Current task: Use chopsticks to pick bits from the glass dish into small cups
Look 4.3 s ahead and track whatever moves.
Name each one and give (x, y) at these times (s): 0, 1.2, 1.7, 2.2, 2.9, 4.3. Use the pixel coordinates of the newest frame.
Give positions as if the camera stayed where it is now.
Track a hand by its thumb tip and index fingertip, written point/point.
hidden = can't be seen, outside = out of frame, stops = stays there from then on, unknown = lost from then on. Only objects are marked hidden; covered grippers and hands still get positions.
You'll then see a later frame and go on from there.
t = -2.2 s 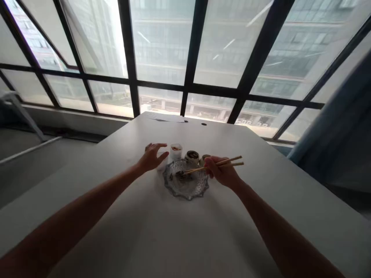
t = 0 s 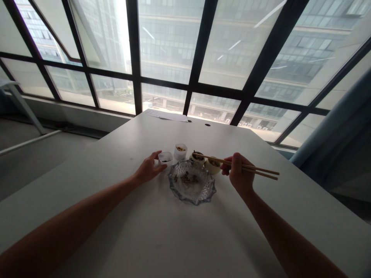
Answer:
pair of wooden chopsticks: (235, 164) (222, 173) (225, 165) (231, 162) (240, 167) (228, 170)
left hand: (166, 165)/(161, 151) (166, 165)/(162, 152) (166, 165)/(162, 152) (165, 164)/(159, 150) (203, 163)/(201, 145) (167, 164)/(161, 150)
right hand: (236, 153)/(226, 162) (212, 168)/(212, 178) (225, 152)/(219, 165) (236, 148)/(226, 160) (234, 158)/(229, 165) (217, 160)/(217, 174)

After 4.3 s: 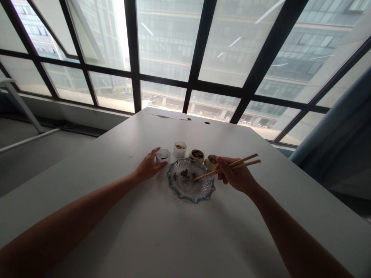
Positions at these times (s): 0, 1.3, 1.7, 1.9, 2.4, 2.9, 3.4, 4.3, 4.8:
pair of wooden chopsticks: (228, 168) (230, 167) (229, 170) (231, 163) (228, 190) (197, 165) (197, 166) (218, 174) (222, 176)
right hand: (216, 158)/(217, 172) (221, 156)/(220, 171) (216, 161)/(218, 175) (227, 150)/(223, 164) (219, 183)/(213, 181) (188, 160)/(189, 166) (188, 159)/(190, 169) (207, 164)/(209, 176) (211, 166)/(212, 179)

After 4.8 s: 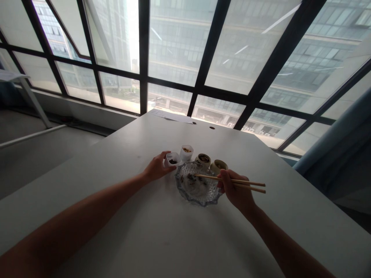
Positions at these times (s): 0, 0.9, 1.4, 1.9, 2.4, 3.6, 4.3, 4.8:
pair of wooden chopsticks: (230, 181) (226, 184) (239, 188) (203, 177) (231, 179) (238, 173) (247, 173) (252, 170)
left hand: (175, 167)/(171, 152) (175, 167)/(170, 153) (174, 165)/(171, 151) (174, 167)/(172, 153) (175, 166)/(171, 152) (181, 156)/(177, 144) (208, 165)/(207, 146) (208, 162)/(203, 149)
right hand: (220, 171)/(219, 183) (214, 177)/(217, 189) (231, 176)/(225, 179) (192, 175)/(193, 176) (224, 167)/(219, 178) (236, 163)/(227, 171) (242, 164)/(234, 170) (244, 157)/(235, 171)

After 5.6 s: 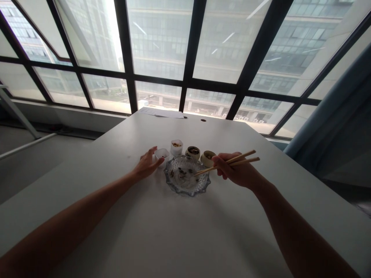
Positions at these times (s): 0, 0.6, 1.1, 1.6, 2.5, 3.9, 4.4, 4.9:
pair of wooden chopsticks: (227, 164) (224, 167) (227, 158) (190, 163) (208, 168) (212, 167) (210, 166) (209, 168)
right hand: (212, 159)/(217, 172) (208, 163)/(216, 175) (222, 146)/(215, 158) (181, 158)/(183, 166) (196, 163)/(202, 175) (203, 158)/(202, 168) (200, 161)/(202, 172) (199, 162)/(203, 173)

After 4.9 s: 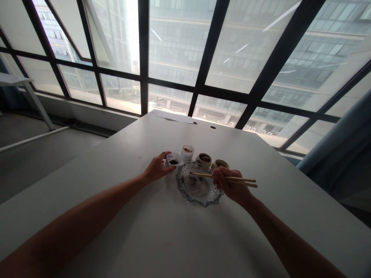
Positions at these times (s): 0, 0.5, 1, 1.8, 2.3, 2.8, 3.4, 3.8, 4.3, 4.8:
pair of wooden chopsticks: (224, 178) (223, 178) (222, 176) (223, 177) (223, 170) (223, 174) (212, 172) (222, 175) (224, 171) (246, 173)
left hand: (175, 167)/(172, 154) (175, 167)/(172, 154) (175, 167)/(172, 154) (176, 168)/(173, 154) (176, 168)/(173, 155) (176, 168)/(173, 155) (177, 168)/(173, 155) (176, 168)/(172, 154) (176, 167)/(171, 153) (197, 162)/(192, 145)
right hand: (214, 171)/(216, 183) (212, 173)/(214, 183) (213, 170)/(212, 178) (214, 172)/(210, 177) (219, 161)/(213, 170) (214, 167)/(211, 176) (205, 165)/(201, 170) (220, 162)/(213, 176) (229, 158)/(219, 169) (239, 165)/(234, 171)

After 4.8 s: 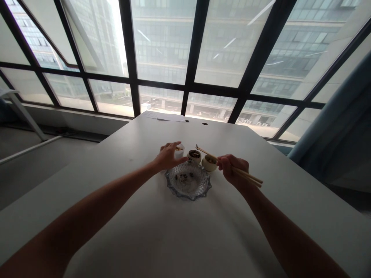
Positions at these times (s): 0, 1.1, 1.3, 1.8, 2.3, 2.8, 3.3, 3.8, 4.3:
pair of wooden chopsticks: (229, 165) (236, 159) (230, 161) (220, 167) (222, 160) (213, 187) (189, 167) (209, 173) (213, 176)
left hand: (186, 159)/(181, 143) (194, 160)/(194, 146) (177, 158)/(179, 147) (164, 162)/(160, 152) (166, 166)/(162, 154) stops
right hand: (222, 158)/(219, 164) (230, 146)/(222, 158) (225, 149)/(219, 162) (209, 161)/(211, 171) (223, 148)/(217, 160) (202, 186)/(201, 182) (179, 164)/(181, 169) (201, 163)/(199, 175) (207, 164)/(201, 174)

